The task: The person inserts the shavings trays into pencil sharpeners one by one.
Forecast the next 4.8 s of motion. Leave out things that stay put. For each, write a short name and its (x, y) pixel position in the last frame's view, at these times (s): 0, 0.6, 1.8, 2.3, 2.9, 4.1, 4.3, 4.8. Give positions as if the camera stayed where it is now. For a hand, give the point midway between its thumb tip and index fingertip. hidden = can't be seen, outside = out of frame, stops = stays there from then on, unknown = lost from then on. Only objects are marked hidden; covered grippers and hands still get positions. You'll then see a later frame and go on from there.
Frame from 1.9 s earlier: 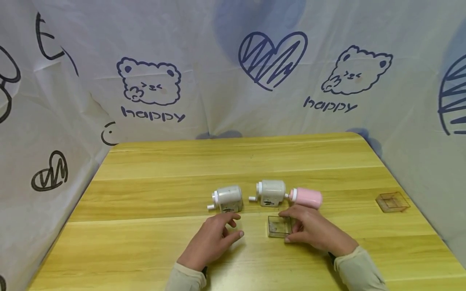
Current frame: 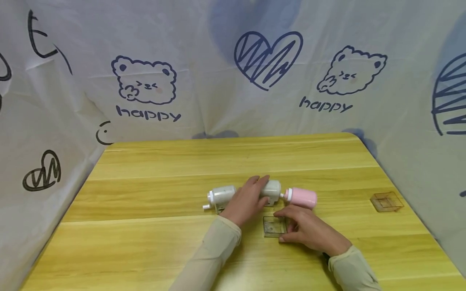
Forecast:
gray pencil sharpener: (269, 192) (269, 192) (255, 211) (250, 218) stops
left hand: (265, 183) (264, 184) (249, 204) (244, 211) stops

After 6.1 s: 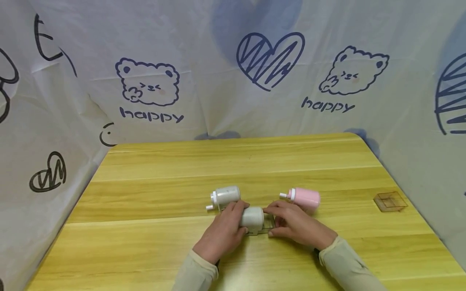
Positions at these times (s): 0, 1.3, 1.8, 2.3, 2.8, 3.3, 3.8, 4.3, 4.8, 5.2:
gray pencil sharpener: (251, 220) (252, 219) (252, 219) (252, 219) (252, 219) (252, 219) (252, 220) (252, 219) (266, 214) (270, 197)
left hand: (245, 213) (245, 214) (246, 214) (246, 213) (246, 213) (246, 214) (246, 214) (246, 213) (259, 206) (262, 191)
right hand: (262, 218) (258, 217) (258, 215) (257, 214) (254, 214) (250, 215) (250, 216) (252, 215) (305, 201) (361, 193)

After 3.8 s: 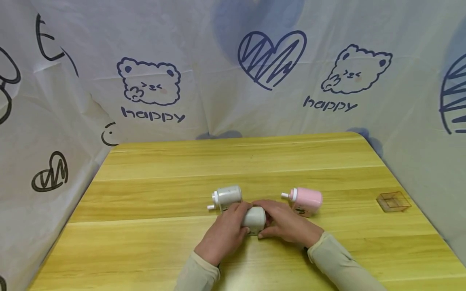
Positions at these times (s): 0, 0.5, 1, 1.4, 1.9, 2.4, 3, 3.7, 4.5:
gray pencil sharpener: (253, 220) (254, 219) (268, 214) (271, 197) (270, 194) (267, 192) stops
clear pink shavings tray: (394, 201) (394, 201) (394, 201) (394, 201) (394, 201) (394, 201) (396, 203) (353, 214) (342, 224)
left hand: (247, 213) (248, 213) (260, 206) (263, 191) (263, 184) (297, 196) (288, 204) (285, 202) (292, 190)
right hand: (251, 216) (253, 215) (307, 201) (364, 193) (390, 197) (389, 201) (390, 198) (343, 208) (338, 219)

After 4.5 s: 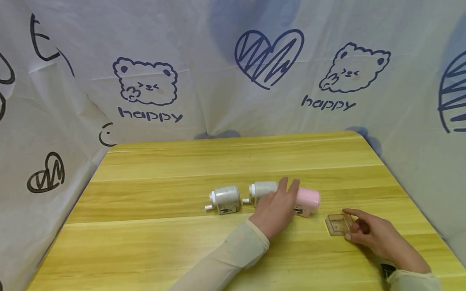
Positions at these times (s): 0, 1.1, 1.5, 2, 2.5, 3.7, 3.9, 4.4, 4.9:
pink pencil sharpener: (307, 201) (307, 201) (309, 202) (294, 222) (271, 219) stops
clear pink shavings tray: (339, 225) (339, 224) (339, 224) (338, 223) (323, 223) (298, 218) (295, 220) (290, 221) (284, 223)
left hand: (289, 190) (293, 193) (296, 199) (280, 215) (260, 212) stops
right hand: (336, 219) (334, 223) (334, 222) (333, 222) (320, 221) (297, 216) (294, 217) (289, 218) (282, 218)

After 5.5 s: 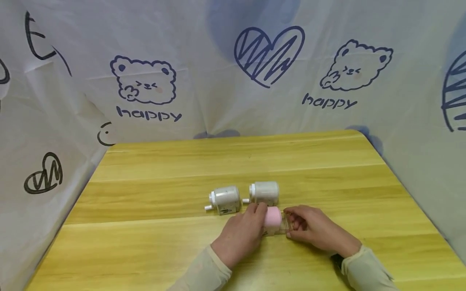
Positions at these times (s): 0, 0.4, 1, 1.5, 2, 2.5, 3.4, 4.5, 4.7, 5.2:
right hand: (280, 217) (280, 216) (279, 217) (276, 218) (275, 220) (274, 220) (274, 219) (273, 222) stops

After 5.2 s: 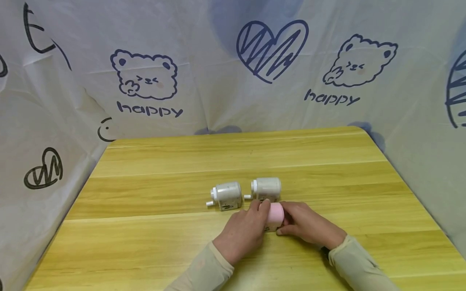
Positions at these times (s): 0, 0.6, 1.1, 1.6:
pink pencil sharpener: (273, 216) (273, 216) (298, 210) hidden
left hand: (260, 211) (260, 210) (284, 204) unknown
right hand: (272, 220) (272, 221) (311, 219) unknown

